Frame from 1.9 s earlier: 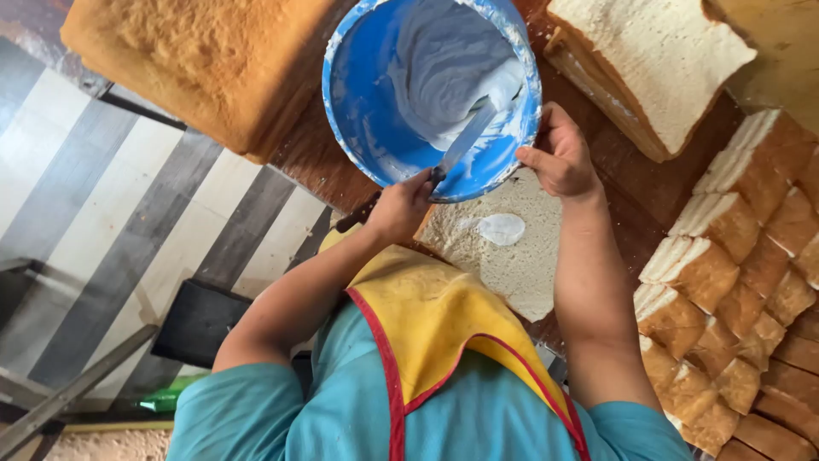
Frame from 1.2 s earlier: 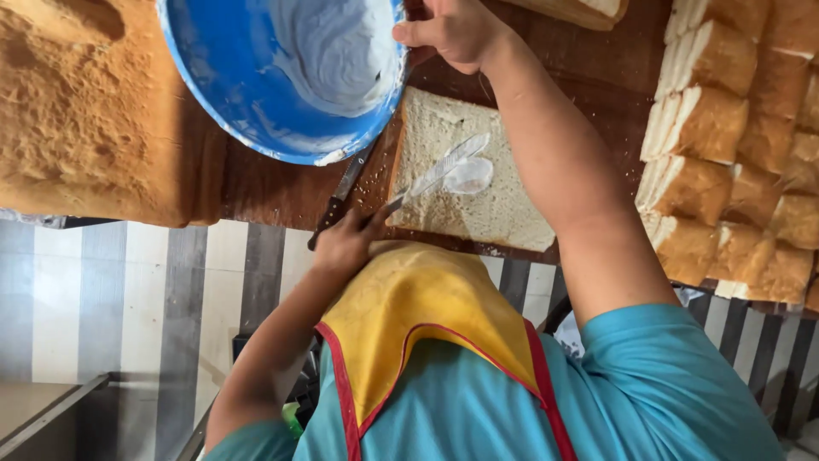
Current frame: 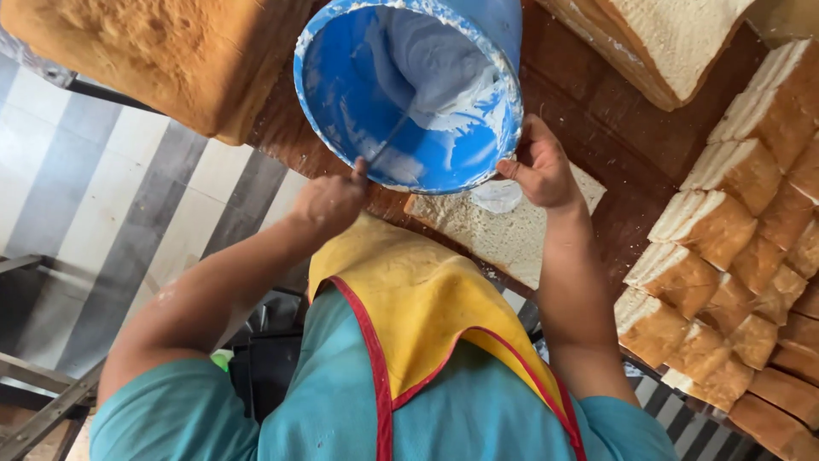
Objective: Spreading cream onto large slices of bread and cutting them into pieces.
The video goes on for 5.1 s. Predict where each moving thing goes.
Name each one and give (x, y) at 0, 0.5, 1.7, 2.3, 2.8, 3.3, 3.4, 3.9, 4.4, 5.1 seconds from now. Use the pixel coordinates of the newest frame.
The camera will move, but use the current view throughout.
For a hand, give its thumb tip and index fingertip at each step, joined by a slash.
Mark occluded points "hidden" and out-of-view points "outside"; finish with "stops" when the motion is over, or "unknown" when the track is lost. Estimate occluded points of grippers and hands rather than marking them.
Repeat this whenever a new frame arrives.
blue plastic bucket of cream: (409, 87) (433, 74) (413, 42) (388, 51) (460, 14) (429, 46) stops
black-handled icing spatula: (386, 138) (453, 152) (357, 192) (403, 128) (448, 127) (483, 212) (502, 224) (455, 226) (541, 223) (548, 203)
left hand: (359, 183)/(361, 155) (414, 206)/(418, 178) (283, 211)/(294, 194) (371, 179)/(369, 160) (370, 210)/(384, 186) (421, 236)/(434, 219) (445, 244)/(466, 228) (394, 258)/(407, 243) (510, 263)/(509, 250) (521, 253)/(521, 235)
right hand: (498, 162)/(502, 135) (521, 147)/(528, 114) (544, 96)/(548, 60) (493, 115)/(499, 84) (563, 62)/(561, 32) (614, 151)/(622, 145) (619, 182)/(627, 178) (549, 286)/(581, 261) (551, 286)/(596, 266) (540, 294)/(585, 264)

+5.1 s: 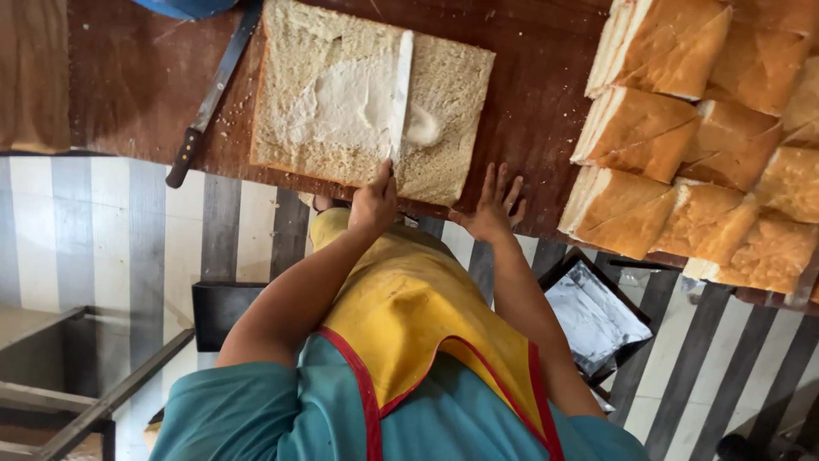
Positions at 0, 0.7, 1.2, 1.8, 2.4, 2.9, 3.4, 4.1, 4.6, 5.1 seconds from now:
black-handled icing spatula: (399, 113) (346, 106) (384, 145) (432, 218) (416, 116) (439, 207) (422, 112) (390, 115) (417, 205) (361, 125)
left hand: (391, 180)/(388, 160) (331, 173)/(328, 150) (361, 208)/(363, 189) (379, 244)/(389, 230) (398, 169)/(399, 157) (378, 234)/(389, 219) (405, 168)/(401, 149) (373, 179)/(376, 164) (368, 234)/(375, 221) (328, 189)/(335, 159)
right hand: (446, 217)/(494, 164) (448, 217)/(493, 162) (448, 217)/(493, 163) (511, 207)/(549, 180) (512, 214)/(548, 192) (511, 211)/(545, 191) (453, 209)/(469, 202) (464, 210)/(466, 200) (469, 213)/(462, 194) (469, 207)/(479, 195)

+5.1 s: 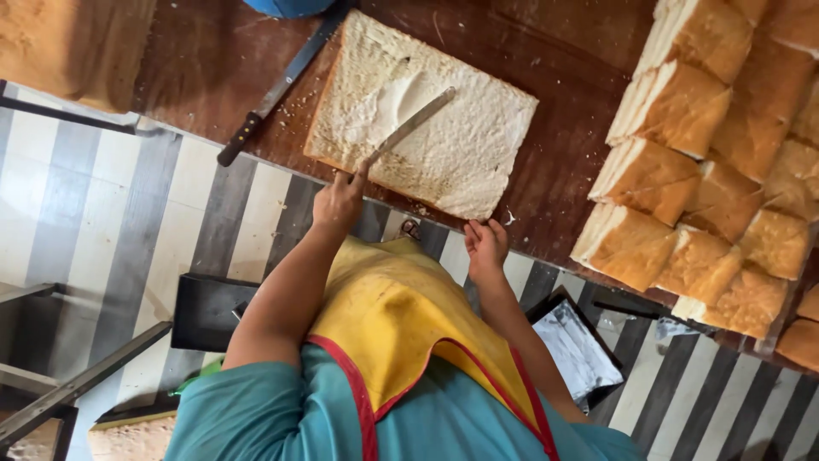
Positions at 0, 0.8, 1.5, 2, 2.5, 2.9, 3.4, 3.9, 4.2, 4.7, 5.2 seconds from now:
blue plastic bucket of cream: (289, 6) (289, 6) (289, 6) (289, 6) (289, 6) (289, 6) (289, 6) (289, 6) (289, 6) (289, 6) outside
black-handled icing spatula: (399, 133) (316, 151) (324, 87) (390, 167) (395, 177) (398, 165) (389, 194) (325, 206) (359, 156) (263, 178) (255, 186)
left hand: (357, 188)/(369, 160) (283, 213)/(290, 185) (276, 135)/(293, 107) (344, 202)/(348, 195) (352, 210)/(360, 194) (363, 212)/(370, 193) (365, 228)/(371, 204) (289, 253)/(282, 230) (326, 207)/(326, 212) (221, 234)/(241, 242) (273, 254)/(270, 244)
right hand: (481, 226)/(489, 217) (467, 227)/(511, 204) (467, 231)/(506, 208) (468, 228)/(507, 204) (465, 228)/(504, 206) (462, 227)/(501, 204) (462, 220)/(500, 198) (470, 216)/(507, 196) (469, 219)/(507, 197) (544, 215)/(571, 195) outside

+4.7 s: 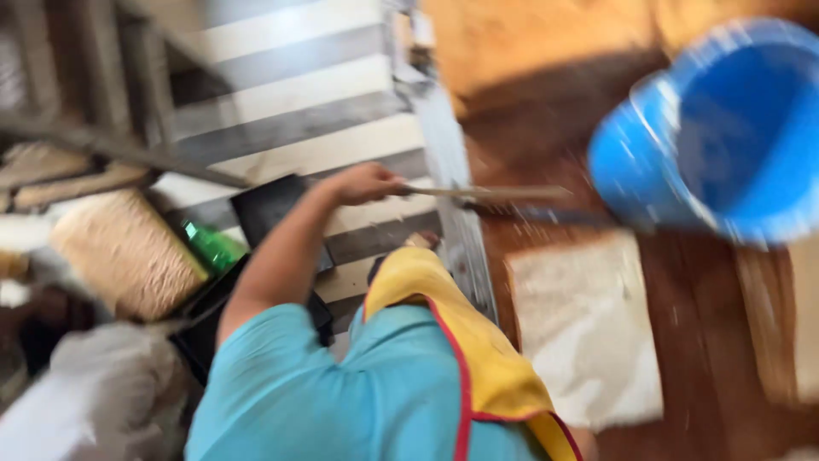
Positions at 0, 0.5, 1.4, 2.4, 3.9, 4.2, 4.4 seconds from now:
blue plastic bucket of cream: (723, 134) (719, 262) (577, 148) (686, 160) stops
black-handled icing spatula: (467, 192) (513, 212) (536, 217) (523, 255) (533, 173) (545, 225) (545, 192)
left hand: (404, 185)/(399, 198) (442, 250)/(440, 238) (483, 237)/(484, 230) (482, 260)/(498, 251) (497, 206)/(519, 186) (511, 230)/(535, 222) (501, 215)/(528, 195)
right hand: (547, 407)/(575, 416) (761, 324)/(752, 313) (557, 253)/(583, 243) (661, 335)/(660, 333) (520, 389)/(546, 396) (526, 394)/(541, 395) (538, 395)/(534, 402)

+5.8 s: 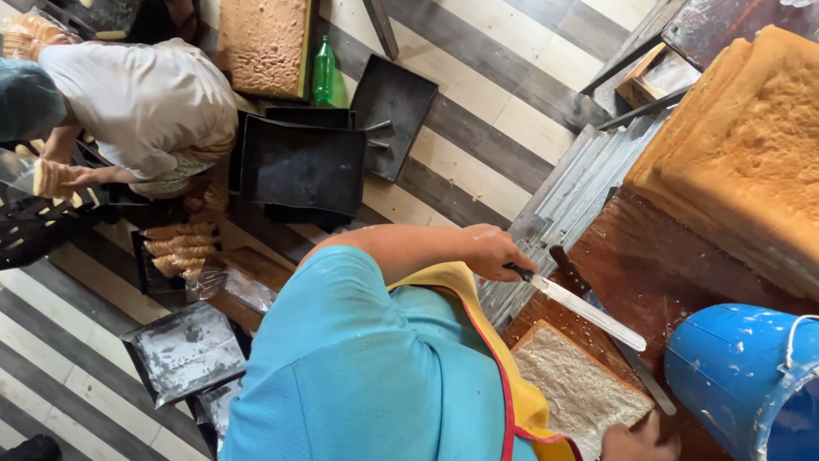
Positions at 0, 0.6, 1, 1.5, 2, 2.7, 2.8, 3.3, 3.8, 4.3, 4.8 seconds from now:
black-handled icing spatula: (572, 302) (622, 261) (795, 175) (795, 168) stops
large bread slice with golden crust top: outside outside outside outside (804, 420) (762, 429) (759, 432) (747, 435) (644, 348) (634, 336) (627, 330)
left hand: (516, 282)/(534, 274) (542, 214)/(576, 211) outside outside (811, 339)/(802, 296) (784, 364)/(788, 332) (774, 363)/(771, 338) (789, 385)/(807, 381) (631, 265)/(620, 254) (607, 263)/(600, 252) (599, 251)/(592, 233)
right hand: (618, 420)/(651, 410) (596, 370)/(606, 362) (592, 355)/(610, 360) (717, 445)/outside (708, 450)/outside outside outside outside (550, 411)/(552, 397) (528, 393)/(535, 397) (516, 374)/(521, 383)

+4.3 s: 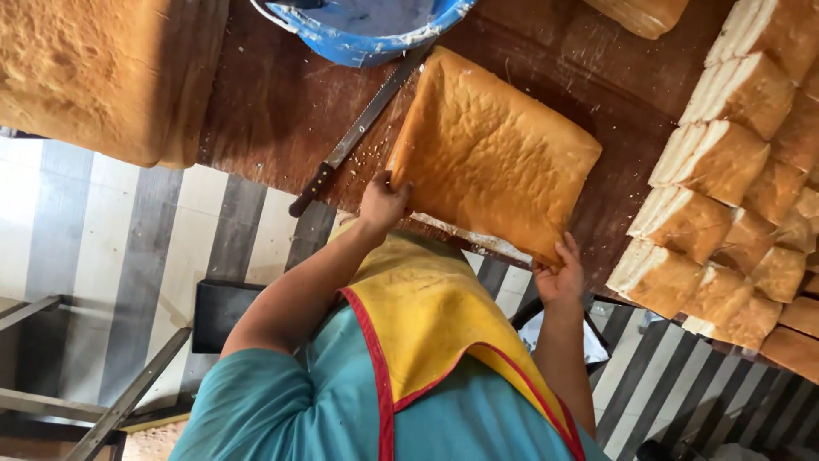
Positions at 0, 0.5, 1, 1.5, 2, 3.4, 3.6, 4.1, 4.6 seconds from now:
large bread slice with golden crust top: (493, 156) (487, 161) (479, 159) (484, 154) (486, 155) (474, 151) (474, 179) (474, 179) (444, 145)
left hand: (412, 184)/(405, 182) (398, 194)/(383, 190) (406, 85)/(405, 70) (408, 111)/(408, 93) (372, 124)/(363, 138) (430, 226)/(450, 212) (423, 232)/(453, 219) (411, 221)/(409, 203) (371, 178)/(370, 167)
right hand: (560, 245)/(569, 231) (540, 249)/(555, 237) (528, 252)/(539, 245) (537, 250)/(545, 242) (527, 244)/(549, 229) (481, 240)/(474, 227) (498, 233)/(513, 225) (473, 204)/(480, 192) (504, 219)/(512, 220)

